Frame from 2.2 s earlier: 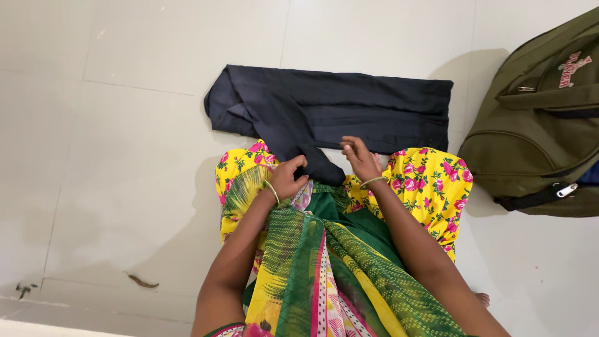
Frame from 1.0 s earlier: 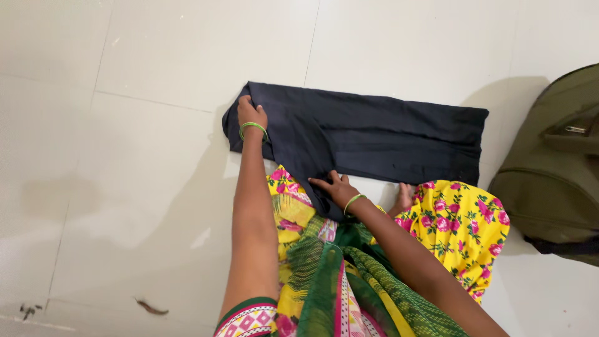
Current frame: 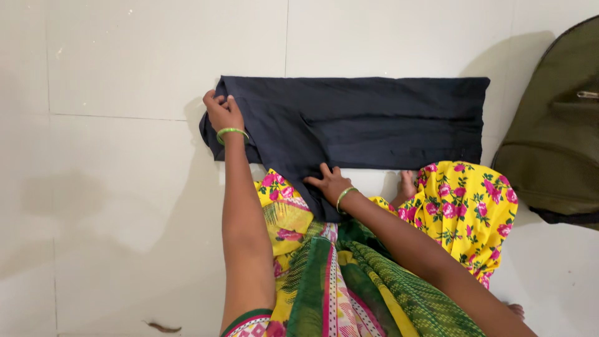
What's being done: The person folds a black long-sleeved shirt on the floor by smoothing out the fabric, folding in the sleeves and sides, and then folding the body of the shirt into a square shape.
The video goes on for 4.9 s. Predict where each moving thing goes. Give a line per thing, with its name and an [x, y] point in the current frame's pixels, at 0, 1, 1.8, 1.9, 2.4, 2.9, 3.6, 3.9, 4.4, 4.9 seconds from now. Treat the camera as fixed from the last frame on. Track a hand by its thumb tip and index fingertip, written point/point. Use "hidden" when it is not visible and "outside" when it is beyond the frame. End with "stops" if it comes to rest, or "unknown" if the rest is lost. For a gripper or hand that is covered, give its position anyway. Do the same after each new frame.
black long-sleeved shirt: [343, 123] [349, 131] [355, 135] [355, 136] [355, 132] stops
left hand: [231, 99]/[216, 93] [260, 110]/[252, 104] [247, 105]/[245, 99] [247, 103]/[244, 98] [273, 96]/[259, 76] [323, 123]/[317, 98] [306, 106]/[287, 82] [349, 123]/[344, 97] [268, 109]/[250, 88] [348, 138]/[339, 112]
right hand: [321, 187]/[305, 181] [457, 132]/[469, 114] [482, 113]/[494, 95] [480, 111]/[493, 94] [460, 106]/[474, 91] [387, 127]/[398, 99] [403, 114]/[419, 90] [371, 121]/[378, 94] [430, 109]/[445, 84] [363, 140]/[370, 111]

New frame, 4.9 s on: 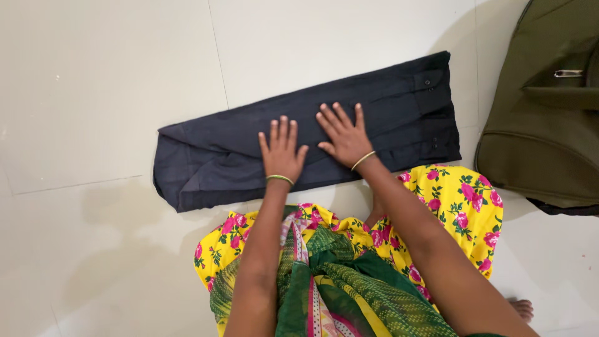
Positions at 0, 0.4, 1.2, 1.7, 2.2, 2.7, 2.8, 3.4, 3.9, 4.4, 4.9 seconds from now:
black long-sleeved shirt: [311, 137] [309, 135] [297, 94] [260, 66] [260, 79] [267, 93] [268, 90] [266, 88] [269, 106] [271, 135] [268, 123]
left hand: [305, 146]/[289, 121] [260, 139]/[237, 125] [319, 104]/[293, 84] [287, 100]/[268, 71] [300, 172]/[278, 154] [270, 188]/[240, 182] [271, 187]/[244, 184] [280, 195]/[271, 193] [283, 200]/[272, 195] [288, 236]/[279, 225] [282, 220]/[278, 212]
right hand: [321, 146]/[323, 114] [365, 125]/[367, 93] [382, 103]/[396, 75] [313, 152]/[340, 130] [315, 192]/[316, 164] [339, 179]/[353, 155] [344, 179]/[360, 156] [345, 177]/[351, 174] [352, 184]/[359, 174] [362, 213]/[359, 201] [362, 191]/[357, 188]

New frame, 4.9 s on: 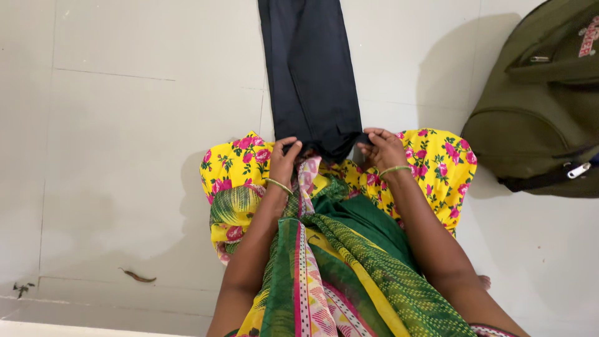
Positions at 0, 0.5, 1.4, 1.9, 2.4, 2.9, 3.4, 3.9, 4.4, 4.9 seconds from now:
black long-sleeved shirt: [307, 51] [305, 42] [307, 49] [306, 48] [305, 46] [306, 46] [307, 46] [308, 49] [308, 45] [319, 58]
left hand: [299, 143]/[296, 139] [282, 91]/[265, 85] [306, 92]/[303, 80] [316, 84]/[315, 81] [315, 86]/[311, 77] [317, 111]/[317, 90] [302, 109]/[292, 89] [308, 123]/[290, 97] [291, 141]/[292, 118] [306, 144]/[305, 137]
right hand: [372, 134]/[368, 131] [359, 76]/[364, 66] [325, 114]/[322, 93] [324, 113]/[322, 100] [335, 107]/[337, 83] [321, 126]/[320, 101] [327, 141]/[327, 111] [338, 147]/[339, 114] [356, 135]/[349, 114] [378, 135]/[372, 129]

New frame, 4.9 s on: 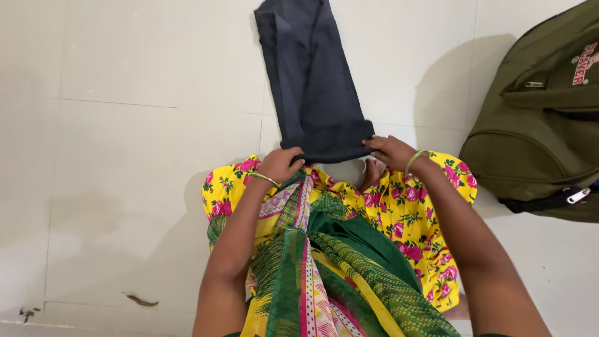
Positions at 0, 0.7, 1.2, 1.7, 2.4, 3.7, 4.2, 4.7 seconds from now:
black long-sleeved shirt: [314, 80] [318, 107] [317, 106] [316, 108] [320, 105] [320, 128] [321, 125] [326, 122]
left hand: [302, 162]/[301, 156] [293, 147]/[268, 130] [286, 143]/[266, 126] [321, 151]/[315, 125] [303, 141]/[296, 117] [278, 130]/[273, 134] [283, 127]/[279, 126] [290, 112]/[280, 113]
right hand: [372, 153]/[367, 147] [366, 139]/[375, 128] [370, 143]/[374, 131] [329, 145]/[333, 120] [338, 172]/[337, 140] [362, 117]/[367, 110] [361, 126]/[370, 117] [364, 132]/[373, 121]

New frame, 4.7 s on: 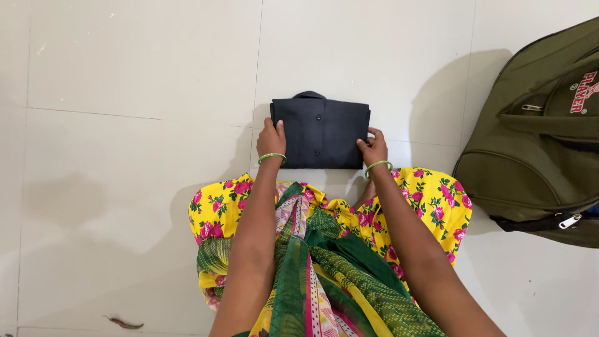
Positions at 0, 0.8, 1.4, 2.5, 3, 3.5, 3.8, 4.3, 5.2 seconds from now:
black long-sleeved shirt: [319, 131] [317, 132] [317, 126] [315, 133] [316, 128] [323, 128] [323, 124] [310, 118] [313, 144]
left hand: [282, 121]/[271, 121] [278, 105]/[271, 113] [282, 110]/[274, 97] [284, 155]/[268, 143] [265, 154]/[253, 148] [269, 162]/[258, 152] [271, 164]/[261, 153] [278, 173]/[269, 166] [298, 183]/[290, 163]
right hand: [359, 141]/[368, 130] [358, 113]/[363, 113] [358, 116]/[362, 102] [319, 164]/[329, 135] [321, 162]/[330, 129] [323, 157]/[309, 133] [323, 154]/[311, 131] [333, 125]/[323, 117] [347, 179]/[347, 153]

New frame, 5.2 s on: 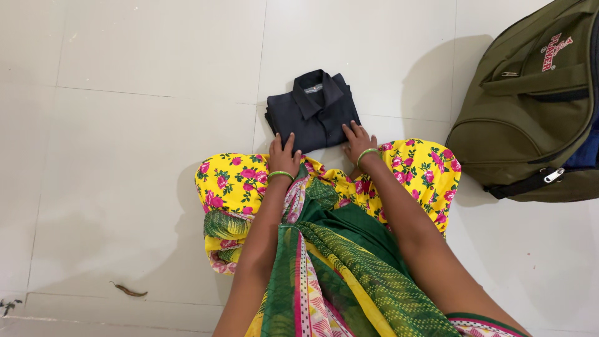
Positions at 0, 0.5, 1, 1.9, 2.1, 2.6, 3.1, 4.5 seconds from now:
black long-sleeved shirt: [313, 114] [315, 116] [316, 119] [319, 124] stops
left hand: [299, 151]/[291, 132] [300, 154]/[291, 135] [300, 152]/[289, 128] [281, 128]/[275, 130] [280, 128]/[274, 129] [283, 120]/[279, 122] [282, 118]/[277, 120] [280, 132]/[276, 139]
right hand: [345, 149]/[344, 124] [354, 142]/[359, 126] [359, 143]/[363, 137] [358, 129]/[362, 129] [360, 125]/[362, 127] [355, 113]/[354, 122] [360, 111]/[360, 116] [359, 133]/[365, 134]

